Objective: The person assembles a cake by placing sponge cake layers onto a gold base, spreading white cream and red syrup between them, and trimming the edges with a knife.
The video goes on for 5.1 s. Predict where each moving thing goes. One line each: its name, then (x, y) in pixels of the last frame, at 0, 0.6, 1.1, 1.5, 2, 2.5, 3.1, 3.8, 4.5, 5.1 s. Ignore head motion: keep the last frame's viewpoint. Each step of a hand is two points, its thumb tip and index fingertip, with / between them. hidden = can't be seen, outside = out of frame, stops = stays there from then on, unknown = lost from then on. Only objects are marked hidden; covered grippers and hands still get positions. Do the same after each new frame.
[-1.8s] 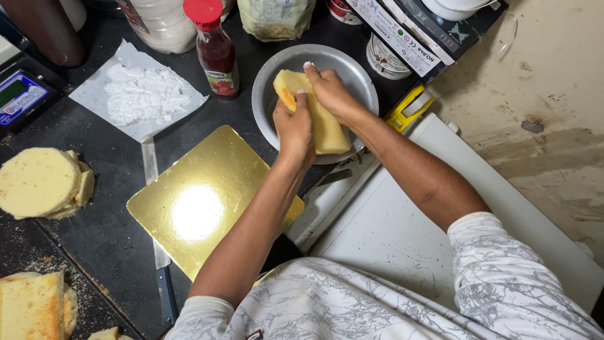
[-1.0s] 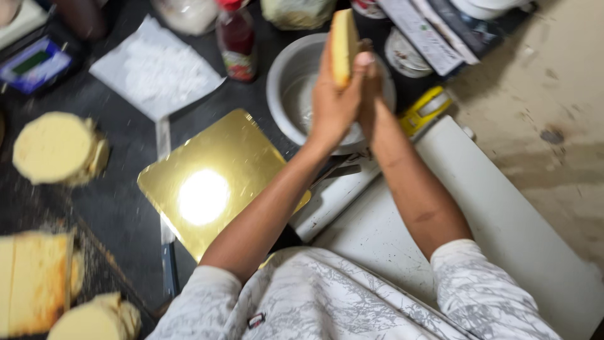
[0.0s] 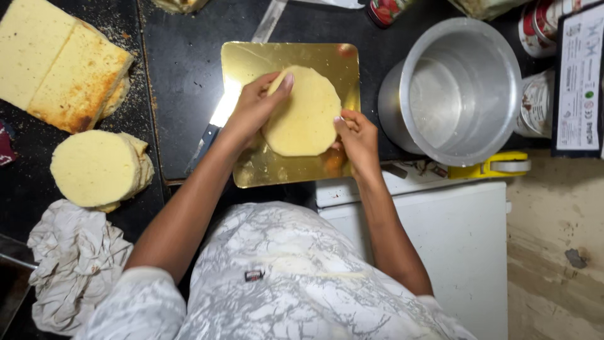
long knife with blue handle: (226, 104) (226, 104) (226, 104) (221, 88) (147, 119) (344, 83) (344, 65) (365, 71) (342, 166) (335, 181)
left hand: (287, 73)/(288, 72) (223, 106)/(211, 98) (215, 147)/(189, 114) (198, 150)/(180, 86) (143, 212)/(125, 190) (276, 148)/(270, 132) (286, 5)/outside (282, 10)/outside (231, 88)/(223, 76) (225, 87)/(222, 83)
right hand: (336, 118)/(338, 112) (254, 150)/(265, 105) (265, 126)/(272, 83) (256, 194)/(221, 164) (256, 193)/(236, 172) (344, 80)/(350, 55) (346, 70)/(348, 48) (364, 92)/(370, 65) (337, 176)/(340, 165) (335, 186)/(337, 173)

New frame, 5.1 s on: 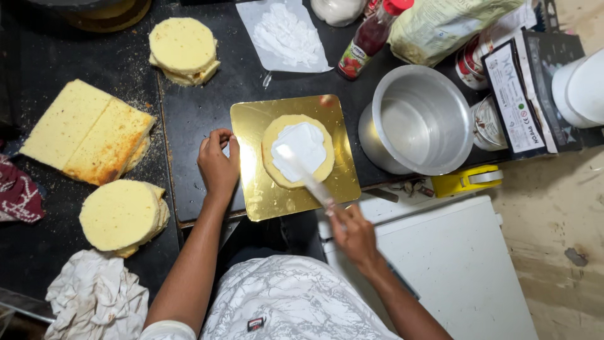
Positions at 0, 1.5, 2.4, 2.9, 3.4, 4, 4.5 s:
long knife with blue handle: (335, 210) (352, 161) (335, 119) (363, 217) (333, 210) (331, 201) (342, 173)
left hand: (232, 137)/(230, 134) (233, 130)/(229, 126) (276, 79)/(271, 68) (244, 118)/(243, 113) (240, 139)/(237, 133) stops
right hand: (336, 212)/(336, 201) (343, 167)/(346, 151) (326, 94)/(318, 85) (357, 230)/(361, 210) (331, 210)/(330, 198) (328, 208)/(326, 196) (341, 186)/(337, 187)

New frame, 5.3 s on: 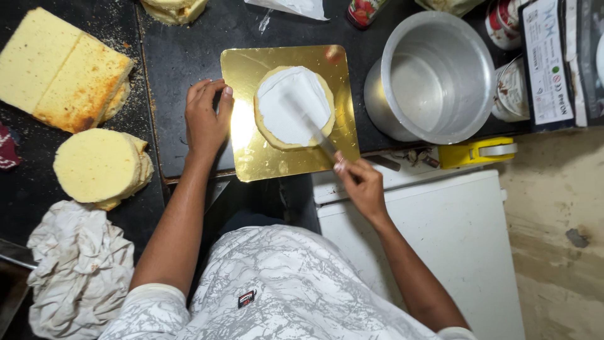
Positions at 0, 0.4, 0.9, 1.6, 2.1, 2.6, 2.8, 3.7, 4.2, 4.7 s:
long knife with blue handle: (342, 162) (326, 191) (357, 23) (252, 14) (468, 83) (433, 50) (394, 60) (350, 121) (501, 93) (447, 153)
red syrup bottle: (365, 11) (365, 11) (365, 11) (365, 11) outside (335, 22) (298, 73) (290, 216) (285, 222) (245, 119)
red bottle cap: outside outside outside outside outside (423, 5) (392, 55) (360, 193) (448, 129) (427, 195)
left hand: (230, 91)/(226, 86) (229, 91)/(225, 88) (305, 130)/(330, 130) (242, 117)/(239, 119) (392, 9)/outside (305, 52)/outside (257, 102)/(273, 50) (268, 250)/(300, 213) (242, 241)/(297, 225) (218, 148)/(212, 94)
right hand: (342, 165)/(343, 151) (331, 196)/(326, 183) outside (301, 15)/(286, 14) (493, 19)/(499, 20) (403, 17)/(409, 21) (361, 74)/(370, 74) (334, 162)/(345, 152) (445, 118)/(437, 93) (410, 173)/(404, 172)

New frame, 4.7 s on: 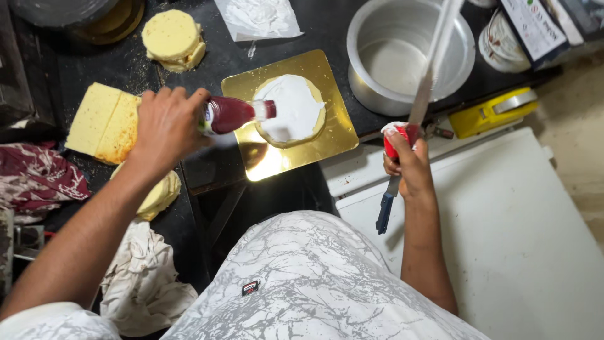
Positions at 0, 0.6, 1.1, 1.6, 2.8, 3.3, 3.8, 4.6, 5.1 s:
long knife with blue handle: (420, 104) (405, 120) (391, 108) (320, 51) (348, 150) (353, 149) (323, 162) (327, 155) (340, 156)
red syrup bottle: (226, 114) (230, 89) (232, 95) (238, 104) (319, 18) (310, 14) stops
red bottle cap: (396, 140) (400, 150) (381, 139) (311, 50) hidden hidden hidden hidden hidden
left hand: (218, 149)/(204, 105) (209, 119)/(208, 66) (226, 131)/(207, 87) (235, 142)/(215, 97) (336, 3)/(336, 7) (224, 46)/(198, 33) (213, 109)/(197, 100) unknown
right hand: (390, 132)/(386, 134) (381, 143)/(381, 149) (368, 136)/(366, 134) (306, 61)/(305, 50) (356, 161)/(356, 157) (352, 168)/(353, 165) (329, 168)/(331, 164) (332, 164)/(336, 159) (341, 170)/(342, 167)

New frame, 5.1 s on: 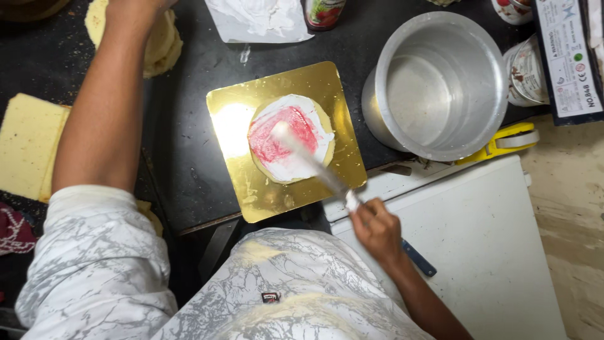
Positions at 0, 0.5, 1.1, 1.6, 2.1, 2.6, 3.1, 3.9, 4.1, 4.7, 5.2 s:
long knife with blue handle: (347, 195) (326, 191) (348, 220) (354, 209) (341, 202) (350, 211) (319, 193) (333, 221) (352, 215) (342, 237) (353, 188)
right hand: (347, 212)/(349, 208) (325, 207)/(329, 201) (351, 229)/(351, 221) (349, 224)/(351, 216) (344, 214)/(346, 209) (349, 228)/(349, 222) (322, 204)/(323, 199) (333, 236)/(338, 231) (354, 228)/(355, 224) (344, 250)/(346, 242) (347, 207)/(350, 203)

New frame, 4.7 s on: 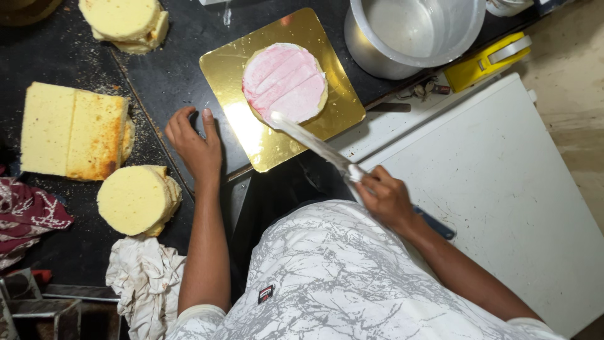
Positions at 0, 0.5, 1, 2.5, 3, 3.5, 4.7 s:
long knife with blue handle: (352, 171) (354, 122) (353, 87) (189, 131) (207, 88) stops
pale yellow-green pouch: hidden hidden outside outside outside outside (211, 59)
left hand: (207, 110)/(195, 110) (206, 111)/(193, 111) (298, 140)/(316, 131) (208, 191)/(191, 208) (194, 123)/(176, 123) outside (112, 115)/(148, 85)
right hand: (357, 184)/(358, 177) (352, 143)/(354, 140) (350, 110)/(355, 74) (316, 56)/(311, 47) (358, 33)/outside outside outside

